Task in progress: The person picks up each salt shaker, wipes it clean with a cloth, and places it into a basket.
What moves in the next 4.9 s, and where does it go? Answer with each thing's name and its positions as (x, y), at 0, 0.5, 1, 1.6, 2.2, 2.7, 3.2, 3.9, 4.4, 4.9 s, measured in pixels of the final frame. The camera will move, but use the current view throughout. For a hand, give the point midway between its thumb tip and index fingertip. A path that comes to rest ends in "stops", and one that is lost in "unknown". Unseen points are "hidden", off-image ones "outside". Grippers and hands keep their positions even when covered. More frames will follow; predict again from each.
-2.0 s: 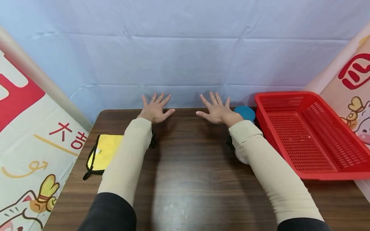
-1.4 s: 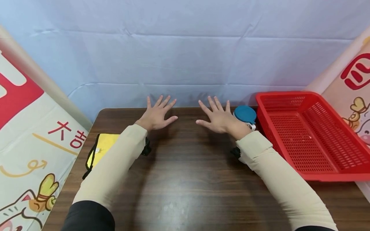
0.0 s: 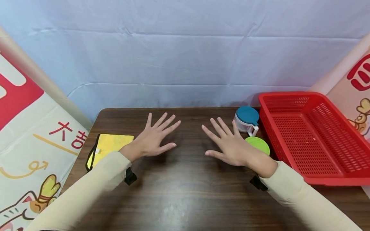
salt shaker with green lid: (257, 148) (257, 148) (257, 148) (257, 148) (257, 148) (257, 148) (257, 148) (253, 150) (247, 152) (245, 151)
right hand: (208, 140) (219, 146) (233, 148) (248, 154) (262, 153) (269, 156) (265, 155) (269, 161) (266, 160) (264, 160)

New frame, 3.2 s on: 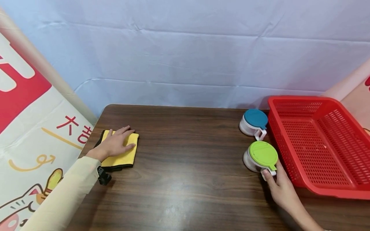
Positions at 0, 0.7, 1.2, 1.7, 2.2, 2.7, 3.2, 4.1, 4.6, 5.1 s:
yellow cloth with black trim: (118, 153) (118, 153) (118, 153) (118, 153) (118, 153) (119, 151) (119, 151) (122, 147) (129, 148) hidden
salt shaker with green lid: (261, 157) (261, 157) (255, 159) (253, 158) (249, 158) (246, 156) (243, 154) (237, 150) (234, 148) (228, 144)
right hand: (272, 161) (275, 167) (272, 165) (270, 166) (269, 165) (266, 163) (264, 161) (257, 155) (253, 150) (247, 146)

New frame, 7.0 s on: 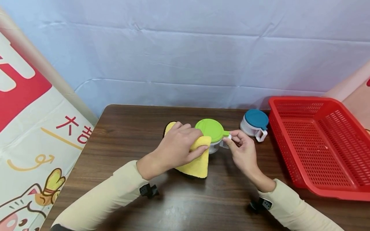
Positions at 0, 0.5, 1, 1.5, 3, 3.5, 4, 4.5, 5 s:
yellow cloth with black trim: (190, 151) (204, 152) (199, 149) (198, 148) (190, 146) (187, 145) (184, 143) (181, 141) (179, 138)
salt shaker with green lid: (210, 134) (207, 126) (207, 125) (206, 125) (212, 130) (213, 131) (215, 133) (216, 135) (215, 136)
left hand: (207, 144) (225, 140) (224, 137) (222, 137) (210, 137) (206, 135) (203, 132) (201, 128) (197, 125)
right hand: (228, 137) (229, 139) (227, 140) (227, 139) (231, 135) (233, 135) (236, 136) stops

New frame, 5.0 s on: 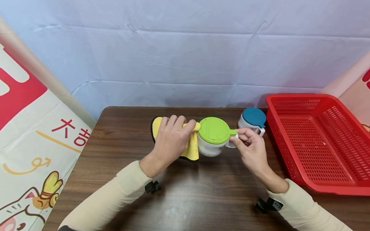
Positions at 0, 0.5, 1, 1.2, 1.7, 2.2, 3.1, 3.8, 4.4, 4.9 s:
yellow cloth with black trim: (177, 138) (176, 135) (172, 136) (175, 140) (184, 147) (205, 151) (208, 147) (204, 148) (195, 148) (190, 146)
salt shaker with green lid: (213, 135) (213, 134) (213, 133) (214, 132) (214, 131) (214, 125) (213, 122) (214, 123) (218, 127) (217, 129)
left hand: (195, 124) (195, 121) (191, 124) (193, 127) (203, 136) (226, 140) (231, 133) (225, 137) (217, 136) (213, 135)

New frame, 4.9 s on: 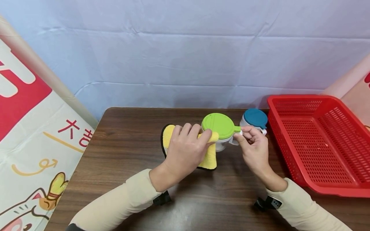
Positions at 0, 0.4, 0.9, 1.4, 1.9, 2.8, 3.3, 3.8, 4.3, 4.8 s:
yellow cloth with black trim: (191, 147) (186, 145) (183, 142) (180, 139) (179, 137) (185, 143) (202, 151) (210, 146) stops
salt shaker with green lid: (218, 130) (218, 132) (218, 132) (218, 135) (217, 135) (218, 132) (217, 127) (215, 122) stops
left hand: (214, 135) (209, 133) (205, 128) (197, 124) (197, 122) (201, 130) (222, 140) (233, 135) (232, 133) (230, 134)

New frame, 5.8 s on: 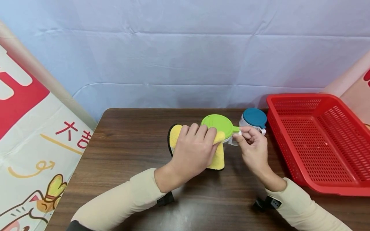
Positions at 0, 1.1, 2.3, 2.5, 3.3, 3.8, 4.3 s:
yellow cloth with black trim: (198, 148) (186, 142) (181, 138) (182, 137) (182, 137) (185, 133) (186, 131)
salt shaker with green lid: (217, 128) (220, 133) (218, 138) (218, 138) (219, 138) (219, 140) (216, 142)
left hand: (219, 136) (206, 130) (200, 124) (200, 123) (204, 127) (206, 124) (208, 125)

